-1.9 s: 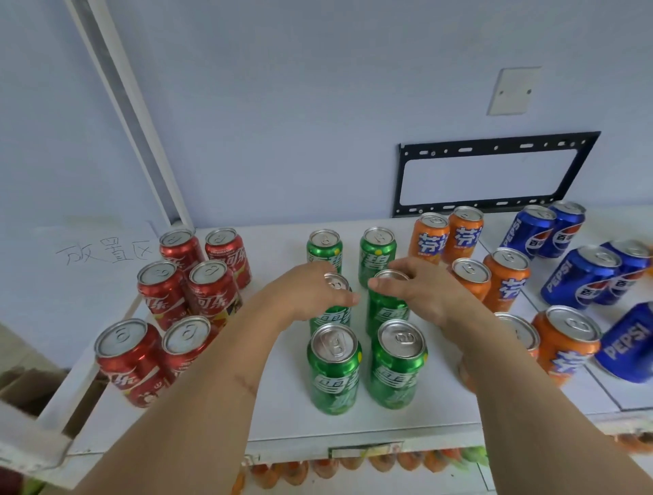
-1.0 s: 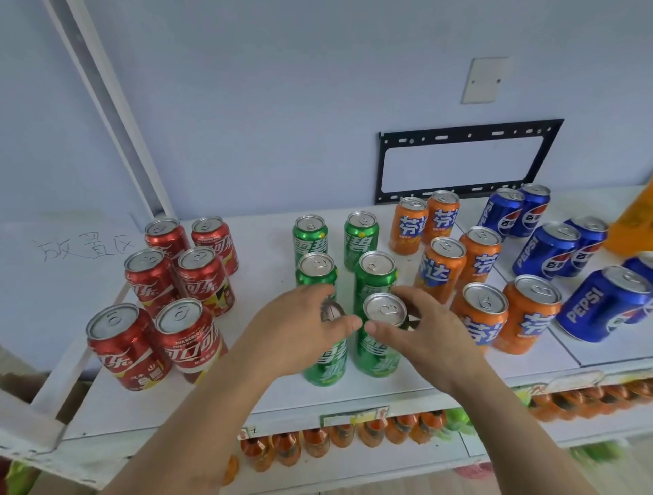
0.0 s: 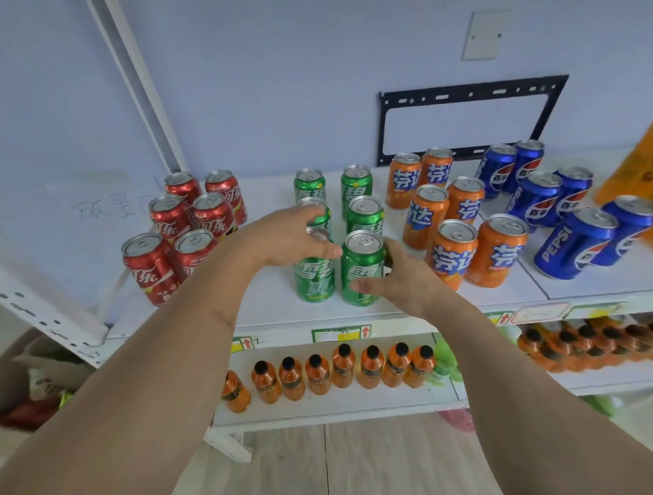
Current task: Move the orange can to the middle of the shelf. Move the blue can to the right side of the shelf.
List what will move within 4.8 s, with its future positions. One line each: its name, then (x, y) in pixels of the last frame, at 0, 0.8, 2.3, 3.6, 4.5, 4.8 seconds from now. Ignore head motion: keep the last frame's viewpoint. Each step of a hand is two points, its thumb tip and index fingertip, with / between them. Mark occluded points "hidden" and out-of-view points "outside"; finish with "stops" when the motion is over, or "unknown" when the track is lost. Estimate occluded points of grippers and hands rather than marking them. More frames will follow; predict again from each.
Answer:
green Sprite can: (314, 268) hidden (342, 256) (342, 256) hidden hidden
orange Fanta can: (450, 255) (450, 255) (450, 255) (463, 260) (494, 248) (504, 244)
orange Fanta can: (496, 250) (496, 250) (496, 250) (500, 258) (523, 244) (523, 244)
orange Fanta can: (462, 202) (462, 202) (464, 206) (477, 204) stops
left hand: (342, 248)/(327, 210) (420, 152)/(409, 145) (443, 209)/(431, 191) (495, 250)/(465, 217) (526, 151)/(496, 126) (517, 162)/(492, 141)
right hand: (352, 281)/(371, 240) (444, 148)/(443, 137) (457, 206)/(452, 178) (495, 265)/(490, 213) (534, 151)/(534, 127) (523, 158)/(520, 140)

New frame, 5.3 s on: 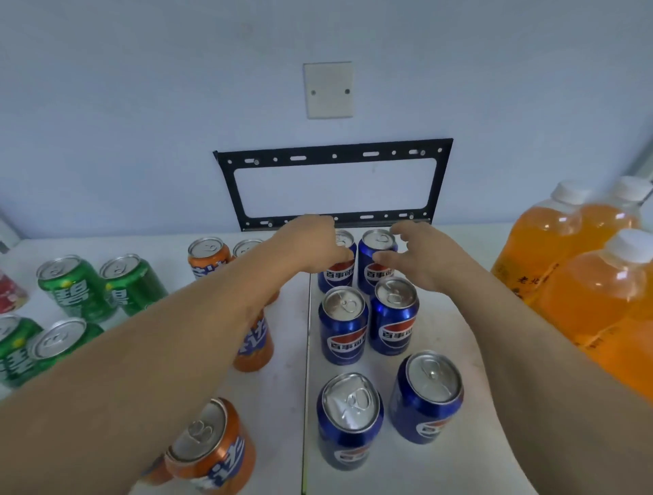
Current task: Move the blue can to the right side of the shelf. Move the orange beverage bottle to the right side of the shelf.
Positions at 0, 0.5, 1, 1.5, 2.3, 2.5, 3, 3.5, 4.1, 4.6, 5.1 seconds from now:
blue Pepsi can: (349, 421) (349, 421) (352, 426) (353, 430) (357, 434) stops
blue Pepsi can: (425, 397) (425, 397) (426, 400) (424, 399) (428, 429) stops
orange soda bottle: (624, 352) (624, 352) (624, 352) (624, 352) (624, 352) (624, 352) (624, 352) (624, 352) outside (621, 385) (630, 385)
orange soda bottle: outside outside outside outside outside outside outside outside outside (649, 359) outside
left hand: (353, 253)/(330, 235) (364, 322)/(357, 287) (401, 398)/(355, 321) (394, 427)/(361, 389) (463, 350)/(431, 312) (621, 237)/(572, 196) (612, 191)/(547, 167) outside/(591, 183) outside outside/(631, 312) outside
right hand: (373, 254)/(389, 226) (382, 320)/(378, 274) (422, 408)/(428, 334) (396, 454)/(430, 389) (568, 457)/(551, 405) outside (638, 184)/(628, 171) outside outside (646, 448)/outside outside

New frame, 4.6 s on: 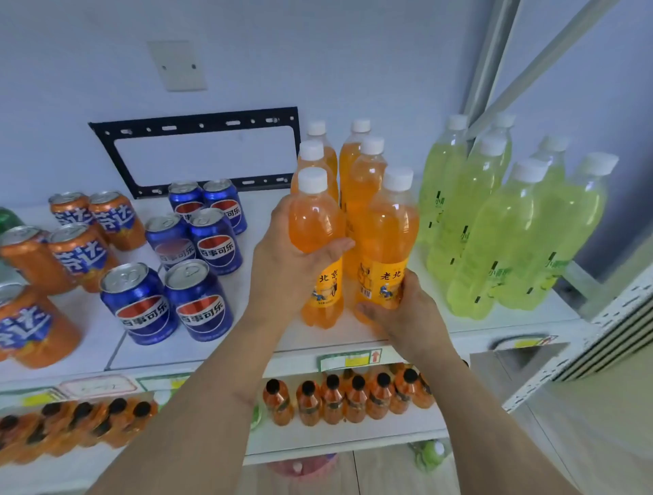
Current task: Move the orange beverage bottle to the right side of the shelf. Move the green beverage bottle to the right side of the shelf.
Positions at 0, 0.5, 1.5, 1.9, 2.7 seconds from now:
orange soda bottle: (386, 250) (374, 229) stops
green soda bottle: (556, 235) (556, 235) (556, 235) (556, 235) (571, 229)
left hand: (353, 238)/(306, 193) (362, 144)/(318, 117) (467, 121)/(447, 132) (514, 108)/(484, 139) (547, 165)/(513, 153)
right hand: (360, 303)/(387, 269) (385, 268)/(419, 229) (488, 128)/(498, 130) (534, 121)/(540, 144) (582, 161)/(579, 165)

